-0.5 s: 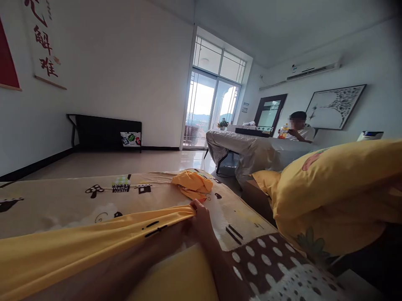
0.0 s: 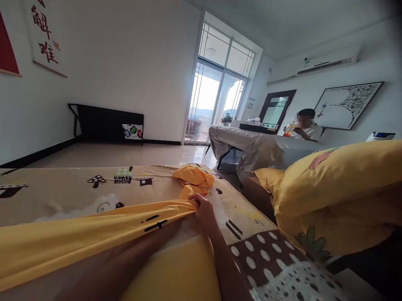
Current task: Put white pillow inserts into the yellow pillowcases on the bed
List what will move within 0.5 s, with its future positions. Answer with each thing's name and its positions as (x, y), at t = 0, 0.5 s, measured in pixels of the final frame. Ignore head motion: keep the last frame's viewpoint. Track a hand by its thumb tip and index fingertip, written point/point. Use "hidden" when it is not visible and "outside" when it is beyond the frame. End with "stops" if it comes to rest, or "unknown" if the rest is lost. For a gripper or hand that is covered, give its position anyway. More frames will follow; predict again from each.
white pillow insert: (131, 255) (84, 274)

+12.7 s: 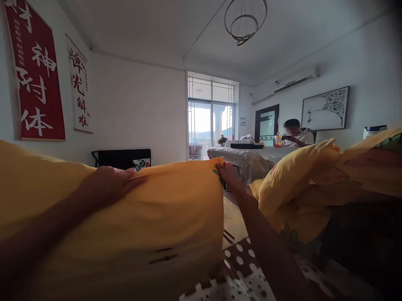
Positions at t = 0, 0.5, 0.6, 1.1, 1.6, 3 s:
yellow pillowcase: (122, 226) (131, 226) (136, 225) (154, 225) (161, 224) (161, 225)
right hand: (216, 167)/(214, 171) (195, 169)/(195, 174) (194, 166)/(196, 172) (206, 181)/(203, 178) (197, 203)/(197, 202) (209, 173)/(212, 182)

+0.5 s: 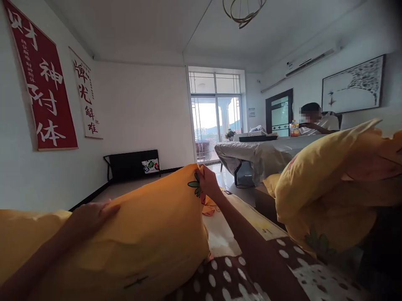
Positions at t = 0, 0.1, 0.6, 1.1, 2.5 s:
yellow pillowcase: (126, 238) (129, 238) (148, 239) (157, 236) (155, 238)
right hand: (196, 170)/(196, 175) (194, 167)/(197, 173) (208, 183)/(205, 180) (199, 209)/(200, 207) (210, 174)/(214, 184)

